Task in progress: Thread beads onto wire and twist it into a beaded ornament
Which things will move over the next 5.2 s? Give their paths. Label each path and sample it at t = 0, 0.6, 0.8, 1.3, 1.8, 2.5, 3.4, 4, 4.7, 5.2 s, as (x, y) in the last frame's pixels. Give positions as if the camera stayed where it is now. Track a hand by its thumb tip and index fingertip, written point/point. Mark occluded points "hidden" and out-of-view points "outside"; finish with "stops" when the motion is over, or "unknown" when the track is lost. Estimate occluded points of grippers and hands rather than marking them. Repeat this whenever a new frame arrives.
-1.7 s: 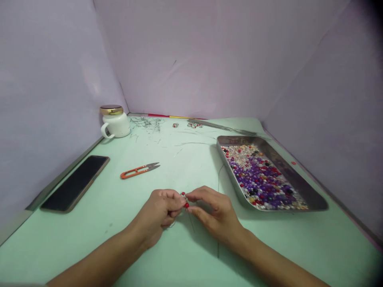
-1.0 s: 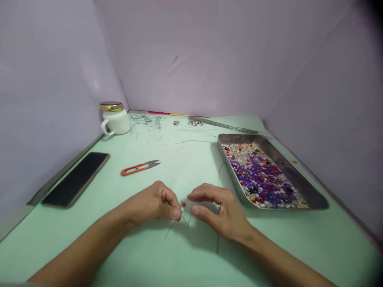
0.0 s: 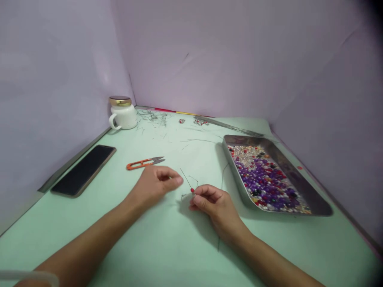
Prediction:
wire with red and white beads: (193, 192) (192, 195) (192, 194) (194, 193) (195, 193) (188, 207) (186, 221) (186, 212) (187, 209) (196, 196)
left hand: (182, 179)/(181, 183) (192, 194)/(191, 199) (191, 193)/(190, 197) (192, 193)/(192, 199) (191, 194)/(195, 196) (185, 196)/(182, 203) (186, 200)/(177, 203) (190, 181)/(191, 187) (183, 195)/(188, 206) (187, 195)/(190, 205)
right hand: (193, 197)/(194, 195) (191, 199)/(191, 201) (193, 198)/(189, 197) (194, 198)/(191, 196) (194, 195)/(191, 204) (189, 211)/(187, 217) (186, 224)/(183, 229) (186, 218)/(188, 229) (187, 214)/(190, 226) (195, 198)/(194, 209)

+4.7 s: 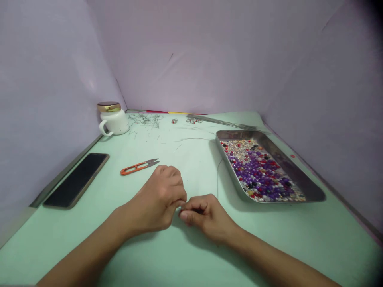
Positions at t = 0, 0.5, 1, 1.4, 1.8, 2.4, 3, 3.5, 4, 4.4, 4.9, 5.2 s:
wire with red and white beads: (181, 210) (189, 196) (186, 214) (185, 210) (184, 218) (186, 222) (189, 193) (189, 195) (189, 196) (187, 206) (187, 199) (187, 202)
left hand: (177, 197)/(182, 206) (179, 196)/(183, 205) (181, 213)/(179, 214) (176, 195)/(186, 187) (180, 205)/(187, 200) (183, 212)/(187, 220) (181, 187)/(183, 187) (188, 198)/(187, 197) (184, 196)/(181, 201) (184, 201)/(182, 205) (181, 190)/(186, 183) (183, 196)/(184, 200)
right hand: (182, 215)/(186, 226) (188, 198)/(189, 209) (185, 215)/(185, 226) (185, 215)/(185, 222) (183, 223)/(184, 230) (184, 225)/(185, 233) (188, 196)/(188, 206) (187, 198)/(190, 211) (187, 197)/(190, 209) (186, 210)/(185, 222) (185, 204)/(190, 215) (186, 205)/(190, 217)

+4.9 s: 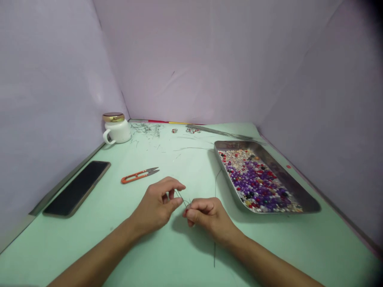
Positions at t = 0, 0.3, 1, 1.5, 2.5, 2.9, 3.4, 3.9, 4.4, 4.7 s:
wire with red and white beads: (187, 208) (186, 211) (187, 208) (185, 213) hidden hidden (187, 204) (192, 199) (188, 200) (191, 197)
left hand: (180, 199)/(186, 192) (183, 205)/(184, 209) (180, 207)/(183, 214) (183, 210)/(181, 214) (178, 210)/(181, 213) (179, 207)/(183, 211) (181, 196)/(188, 202) (186, 197)/(188, 209) (182, 189)/(183, 198) (187, 200)/(187, 201)
right hand: (184, 213)/(189, 225) (186, 214)/(189, 226) (188, 210)/(186, 218) (186, 218)/(185, 226) (188, 214)/(188, 223) (189, 211)/(188, 219) (187, 205)/(186, 213) (191, 198)/(191, 206) (188, 202)/(188, 210) (192, 197)/(190, 204)

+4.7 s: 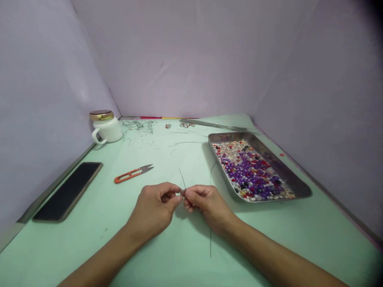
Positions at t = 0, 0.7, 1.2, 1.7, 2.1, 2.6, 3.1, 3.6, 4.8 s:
wire with red and white beads: (184, 192) (183, 193) (181, 196) (179, 200) (181, 196) (183, 192) (180, 198) (183, 193) (182, 199)
left hand: (180, 196)/(181, 197) (176, 196)/(178, 194) (174, 197)/(178, 202) (168, 199)/(172, 205) (174, 194)/(180, 194) (187, 202)/(183, 200) (173, 186)/(174, 194) (181, 201)/(181, 211) (171, 194)/(164, 211)
right hand: (185, 192)/(184, 200) (183, 193)/(183, 203) (181, 197)/(181, 206) (180, 202)/(182, 212) (179, 203)/(183, 215) (184, 192)/(184, 202) (177, 200)/(180, 210) (182, 194)/(183, 205) (182, 199)/(179, 208)

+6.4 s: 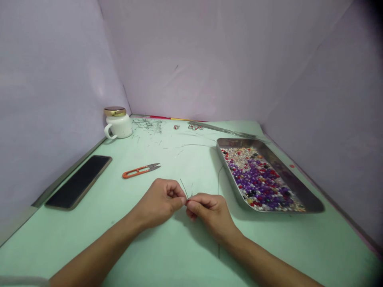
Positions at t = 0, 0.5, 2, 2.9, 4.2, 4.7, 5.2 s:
wire with red and white beads: (188, 200) (187, 215) (188, 198) (189, 202) (187, 205) (186, 211) (197, 236)
left hand: (185, 200)/(183, 205) (181, 213)/(179, 215) (173, 179)/(176, 169) (187, 199)/(187, 205) (185, 201)/(186, 203) (181, 208)/(187, 215) (183, 226)/(186, 235)
right hand: (187, 202)/(188, 215) (186, 217)/(186, 228) (186, 202)/(186, 211) (189, 202)/(188, 214) (188, 206)/(185, 214) (186, 213)/(189, 223) (199, 245)/(203, 251)

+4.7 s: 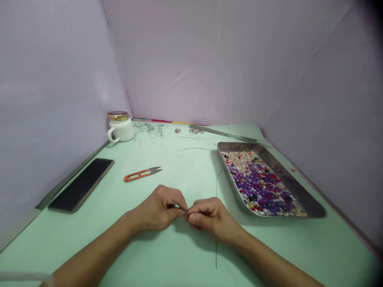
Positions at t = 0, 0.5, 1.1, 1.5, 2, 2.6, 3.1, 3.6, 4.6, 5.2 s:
wire with red and white beads: (187, 214) (198, 241) (198, 229) (194, 196) (189, 196) (187, 190) (188, 195) (193, 202) (194, 199) (195, 198)
left hand: (182, 212)/(188, 219) (184, 230)/(187, 240) (191, 227)/(195, 233) (191, 198)/(187, 200) (190, 203)/(188, 203) (188, 195)/(184, 197) (189, 202)/(186, 203) (194, 208)/(191, 210) (194, 204)/(191, 206) (192, 205)/(192, 207)
right hand: (187, 216)/(189, 227) (200, 250)/(204, 256) (202, 234)/(202, 234) (199, 192)/(195, 191) (188, 188)/(190, 194) (184, 199)/(189, 197) (187, 205)/(189, 212) (198, 190)/(193, 192) (198, 186)/(197, 190) (200, 182)/(198, 188)

